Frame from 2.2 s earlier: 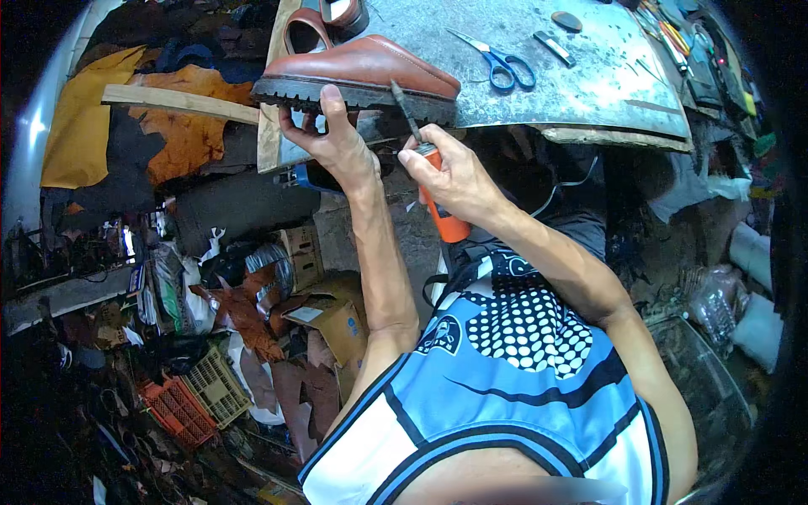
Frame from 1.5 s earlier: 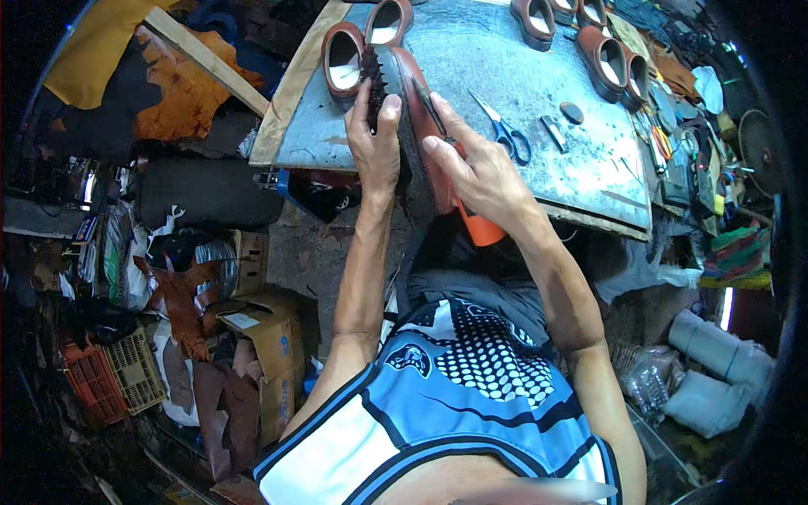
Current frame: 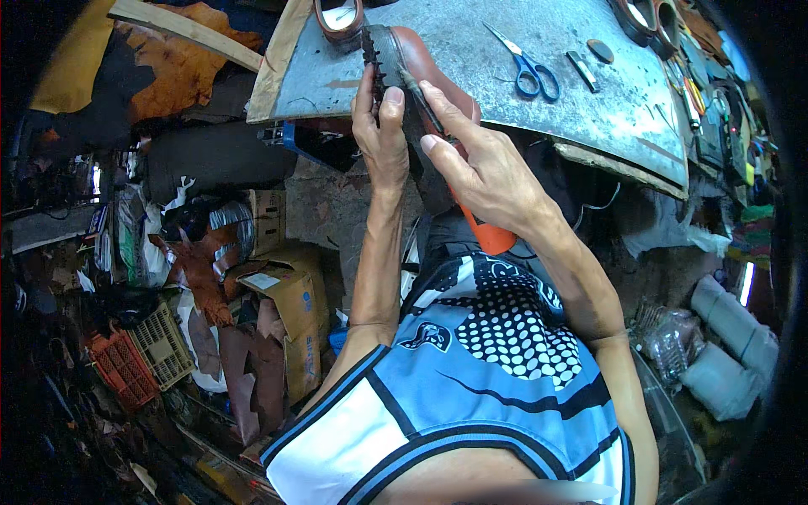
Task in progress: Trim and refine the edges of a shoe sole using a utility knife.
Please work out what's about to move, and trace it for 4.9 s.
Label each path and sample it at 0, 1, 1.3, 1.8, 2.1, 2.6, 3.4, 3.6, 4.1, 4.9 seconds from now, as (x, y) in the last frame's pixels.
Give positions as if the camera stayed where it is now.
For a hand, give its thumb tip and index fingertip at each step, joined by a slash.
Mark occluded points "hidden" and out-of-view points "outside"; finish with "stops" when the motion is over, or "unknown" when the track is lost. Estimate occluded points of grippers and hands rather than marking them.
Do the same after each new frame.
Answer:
orange-handled knife: (454, 164) (465, 163) (466, 177) (464, 187) (467, 173) (469, 159) (471, 167) (469, 173) (472, 163) (473, 156)
left hand: (392, 94)/(378, 71) (399, 99)/(372, 71) (397, 97)/(369, 71) (395, 93)/(378, 70) (402, 94)/(377, 68) (411, 107)/(378, 70) (409, 114)/(378, 73) (405, 111)/(376, 72) (409, 103)/(380, 66) (416, 99)/(388, 60)
right hand: (432, 146)/(431, 95) (446, 138)/(449, 85) (444, 159)/(448, 110) (444, 168)/(451, 111) (446, 156)/(454, 104) (450, 132)/(456, 81) (453, 148)/(458, 96) (452, 155)/(458, 102) (453, 146)/(460, 91) (454, 133)/(461, 81)

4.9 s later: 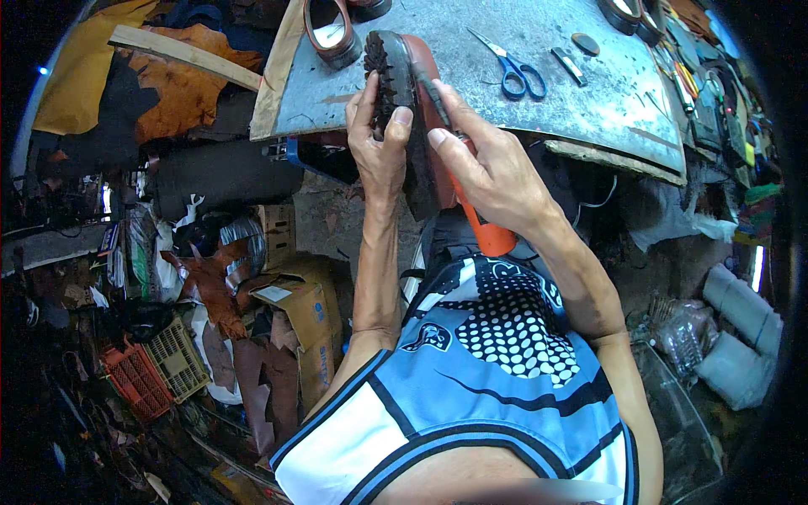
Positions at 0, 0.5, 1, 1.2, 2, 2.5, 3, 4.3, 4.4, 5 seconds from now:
brown leather shoe with black lug sole: (415, 107) (447, 81) (439, 63) (439, 63) (450, 88) stops
orange-handled knife: (461, 162) (503, 170) (480, 160) (457, 177) (496, 108) (501, 111) (506, 112) (509, 120) (510, 124) (515, 147)
left hand: (404, 111)/(376, 75) (402, 42)/(410, 50) (413, 79)/(432, 77) (398, 92)/(424, 87) (447, 111)/(421, 85) (461, 119)/(431, 86) stops
right hand: (439, 140)/(445, 90) (492, 148)/(495, 99) (468, 159)/(465, 104) (438, 179)/(435, 115) (469, 80)/(465, 46) (473, 84)/(470, 54) (475, 90)/(472, 60) (482, 102)/(481, 69) (484, 106)/(482, 73) (491, 131)/(483, 93)

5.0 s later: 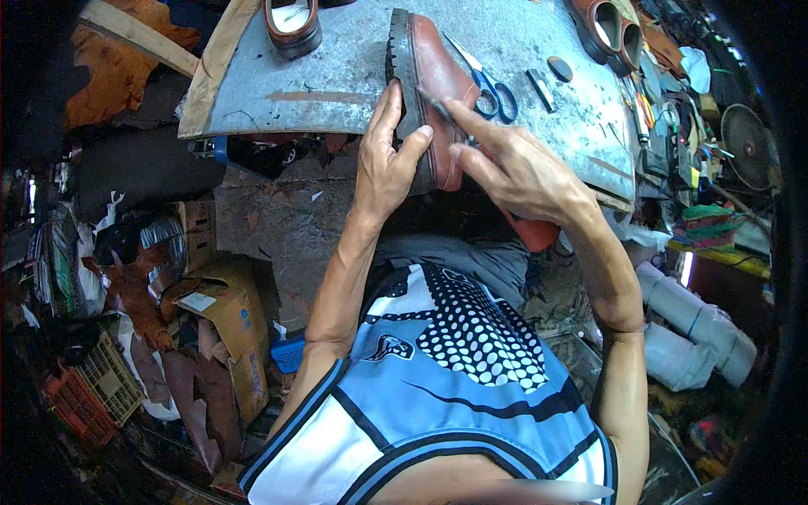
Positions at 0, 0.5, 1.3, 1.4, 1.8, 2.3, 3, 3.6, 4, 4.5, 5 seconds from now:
orange-handled knife: (485, 169) (490, 157) (481, 161) (482, 161) (485, 165) (483, 151) (481, 160) (481, 159) (479, 158) (486, 180) (488, 175)
left hand: (425, 130)/(394, 86) (473, 182)/(402, 106) unknown
right hand: (464, 151)/(456, 107) (469, 137)/(472, 89) (463, 149)/(467, 97) (464, 150)/(467, 98) (467, 153)/(470, 102) (464, 137)/(462, 86) (461, 142)/(463, 93) (460, 141)/(467, 95) (457, 138)/(465, 94) (468, 165)/(475, 114) (467, 160)/(477, 110)

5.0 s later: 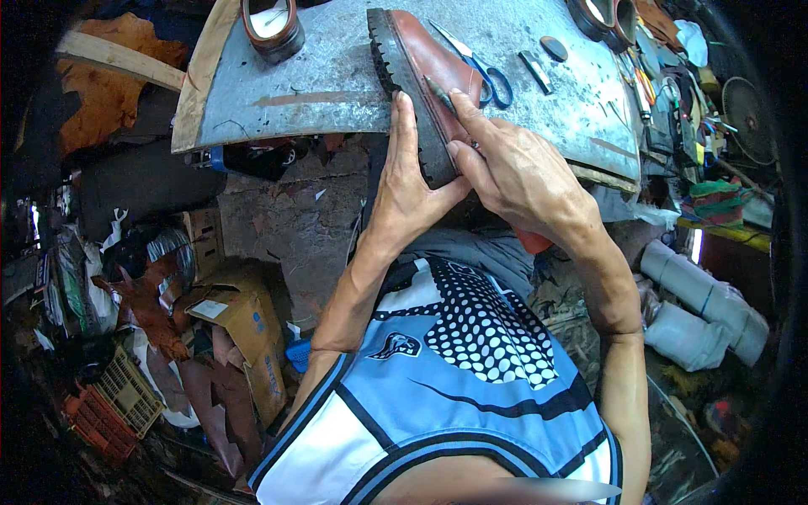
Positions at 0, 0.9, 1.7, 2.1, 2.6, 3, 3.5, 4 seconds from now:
orange-handled knife: (484, 164) (478, 160) (478, 158) (484, 166) (497, 189) (483, 197) (487, 185) (490, 182)
right hand: (460, 151)/(467, 97) (458, 146)/(461, 93) (458, 146)/(459, 92) (464, 157)/(463, 101) (478, 176)/(475, 119) (475, 188)/(475, 134) (476, 174)/(463, 120) (473, 174)/(466, 121)

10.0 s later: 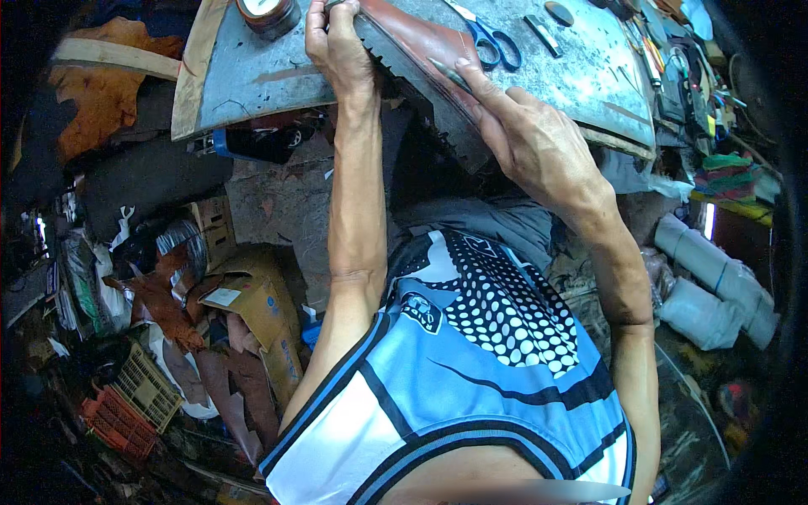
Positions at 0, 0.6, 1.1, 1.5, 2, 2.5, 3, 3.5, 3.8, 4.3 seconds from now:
brown leather shoe with black lug sole: (422, 61) (418, 63) (427, 61) (436, 66) (434, 53) (432, 42) (431, 32) stops
orange-handled knife: (508, 129) (498, 127) (497, 100) (508, 105) (507, 121) (524, 125) (485, 178) (474, 177) (478, 184) (522, 76)
left hand: (341, 4)/outside (340, 5)/outside outside outside unknown
right hand: (480, 121)/(466, 71) (476, 121)/(463, 72) (473, 96)/(458, 54) (486, 98)/(460, 50) (492, 116)/(460, 66) (505, 101)/(492, 57) (469, 162)/(451, 123) (461, 174)/(446, 132) (461, 181)/(440, 126) (498, 70)/(477, 36)

